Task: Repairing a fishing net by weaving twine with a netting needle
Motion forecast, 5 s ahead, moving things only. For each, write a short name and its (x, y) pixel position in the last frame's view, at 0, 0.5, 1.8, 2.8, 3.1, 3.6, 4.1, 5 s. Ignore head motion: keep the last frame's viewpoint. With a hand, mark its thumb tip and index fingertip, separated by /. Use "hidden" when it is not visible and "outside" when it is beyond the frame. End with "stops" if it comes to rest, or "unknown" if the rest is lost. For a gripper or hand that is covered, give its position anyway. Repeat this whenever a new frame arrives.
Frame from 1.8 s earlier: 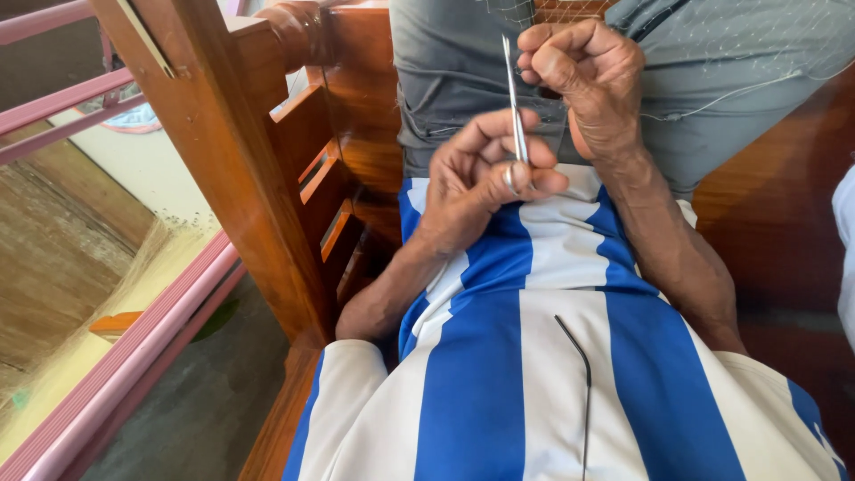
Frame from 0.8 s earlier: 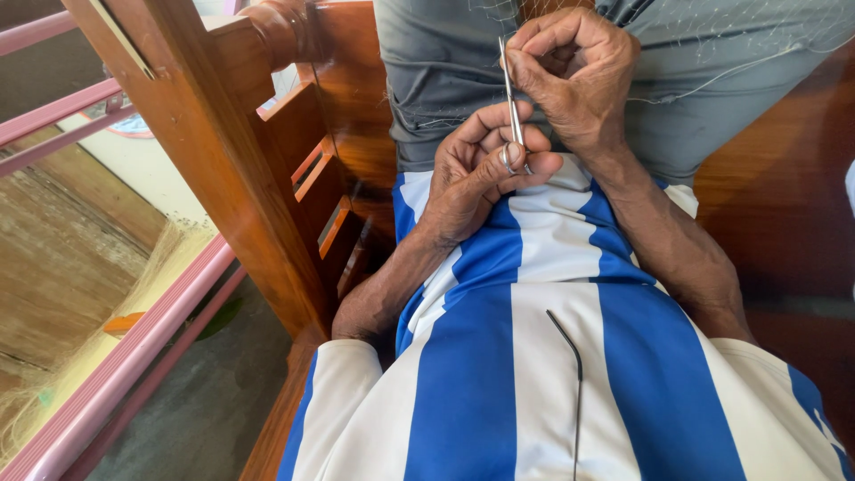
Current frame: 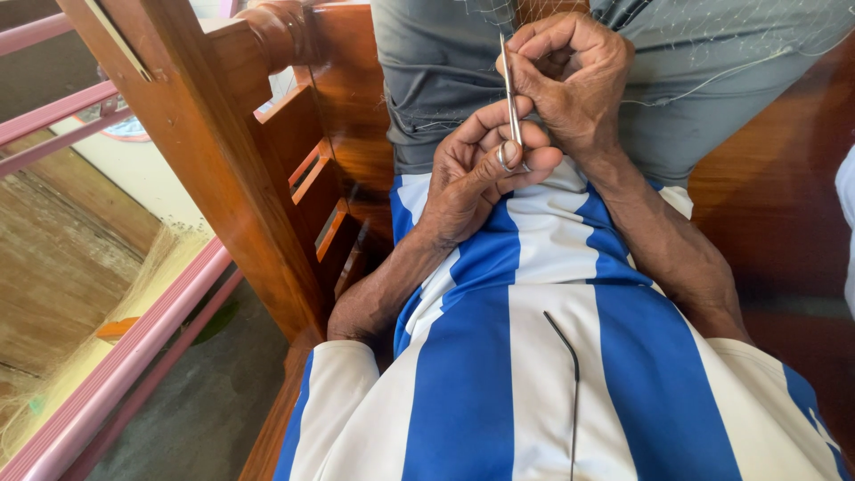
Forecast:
small metal scissors: (512, 106) (510, 102) (512, 109) (505, 98) (504, 99) (503, 99) (414, 38) (448, 34)
clear nylon fishing net: (574, 11) (574, 10) (618, 22) (610, 8) (609, 8) outside outside outside
left hand: (515, 150)/(529, 104) (511, 148)/(525, 102) (514, 154)/(526, 108) (505, 146)/(522, 98) (505, 147)/(520, 97) (506, 148)/(519, 99) (463, 79)/(427, 25) (486, 91)/(460, 40)
right hand: (501, 52)/(525, 63) (502, 49)/(520, 62) (508, 45)/(534, 51) (508, 43)/(524, 54) (505, 46)/(524, 57) (504, 31)/(525, 41) (519, 39)/(537, 29) (504, 67)/(538, 39)

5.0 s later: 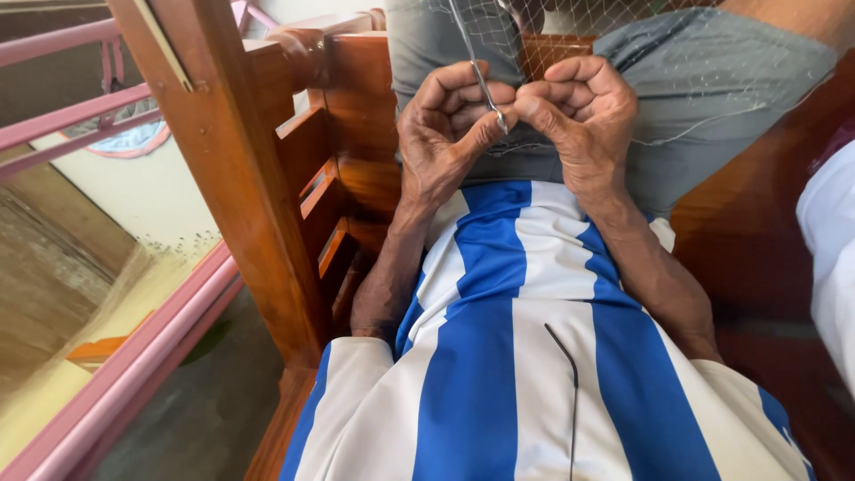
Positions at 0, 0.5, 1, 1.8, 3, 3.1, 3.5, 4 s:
small metal scissors: (476, 67) (484, 112) (467, 96) (463, 105) (447, 126) (457, 147) (488, 155) (481, 152)
clear nylon fishing net: (574, 37) (516, 119) (503, 103) (500, 110) (496, 123) (497, 124) (497, 119) (492, 118)
left hand: (508, 118)/(485, 73) (497, 122)/(481, 109) (486, 116)/(472, 92) (479, 120)/(462, 99) (466, 155)/(451, 120) (469, 191)/(462, 153) (486, 203)/(489, 162) (474, 194)/(483, 149)
right hand: (520, 99)/(550, 77) (526, 107)/(553, 103) (542, 109)/(513, 96) (510, 111)/(508, 123) (505, 102)/(509, 114) (511, 102)/(513, 113) (514, 101)/(521, 123) (510, 104)/(534, 130)

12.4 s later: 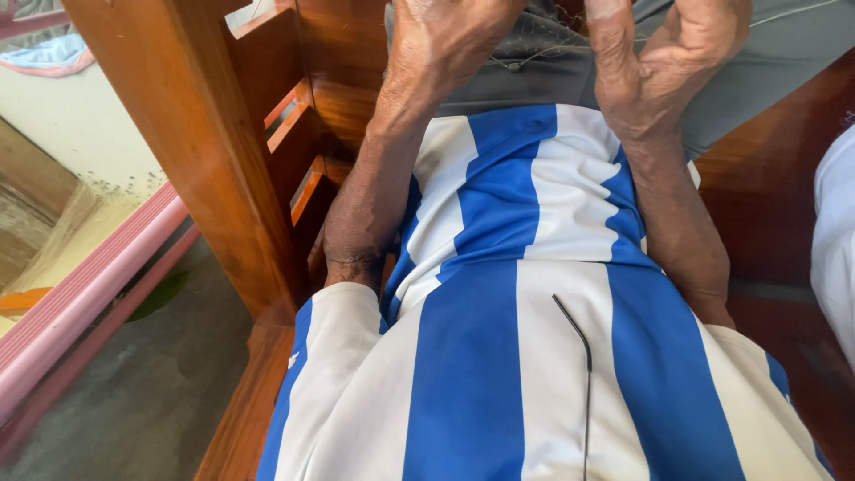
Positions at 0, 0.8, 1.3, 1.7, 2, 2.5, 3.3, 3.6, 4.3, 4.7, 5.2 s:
small metal scissors: hidden (527, 52) (571, 58) (572, 51) (571, 51) (560, 52) outside outside outside outside outside

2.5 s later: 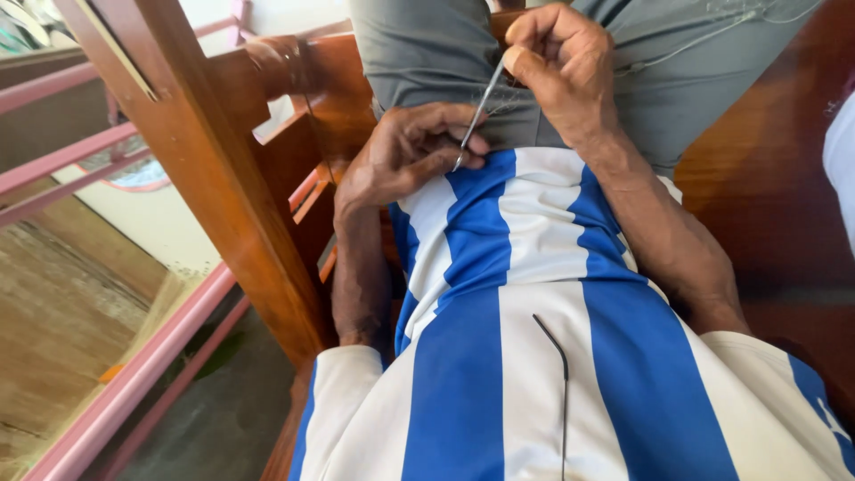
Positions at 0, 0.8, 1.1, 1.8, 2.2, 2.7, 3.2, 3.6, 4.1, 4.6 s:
small metal scissors: (480, 110) (399, 62) (433, 70) (422, 63) (420, 72) (412, 78) (412, 89) (399, 71) stops
clear nylon fishing net: (505, 40) (475, 25) (494, 20) (479, 55) (469, 57) (466, 73) (467, 75) (456, 66) (461, 53) (461, 50)
left hand: (466, 155)/(484, 117) (450, 58)/(442, 61) (482, 64)/(485, 56) (452, 66)/(458, 87) (459, 73)/(462, 93) (440, 76)/(460, 87) (453, 92)/(462, 88) (438, 72)/(442, 87) stops
right hand: (509, 54)/(514, 47) (487, 19)/(487, 39) (479, 63)/(478, 70) (505, 56)/(500, 63) (479, 66)/(479, 60) (483, 74)/(483, 89) (480, 78)/(484, 89) (466, 83)/(468, 73) (511, 25)/(508, 29) (483, 60)/(482, 41)

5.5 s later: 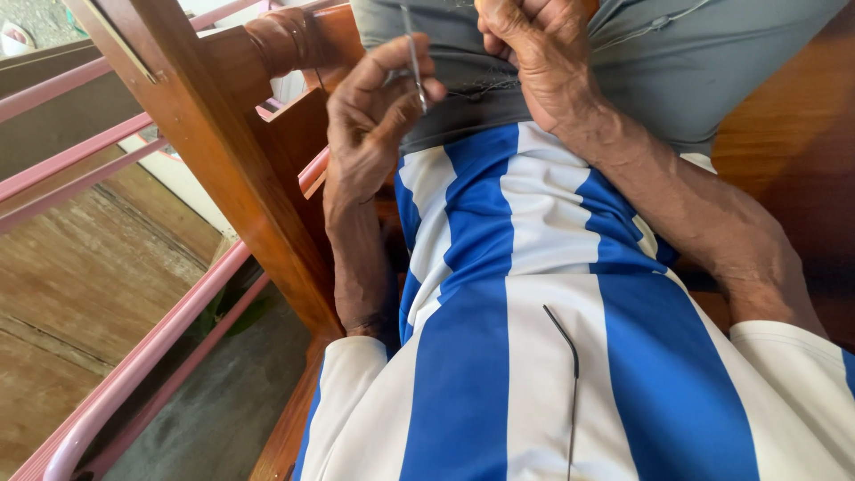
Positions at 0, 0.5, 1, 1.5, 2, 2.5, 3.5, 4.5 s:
small metal scissors: (414, 59) (472, 71) (468, 64) (464, 61) (462, 56) (462, 67) (458, 59) (455, 61)
left hand: (424, 97)/(417, 42) (469, 122)/(494, 47) (467, 111)/(491, 44) (461, 106)/(481, 35) (458, 101)/(480, 32) (456, 112)/(483, 42) (440, 107)/(485, 51) (448, 95)/(483, 60)

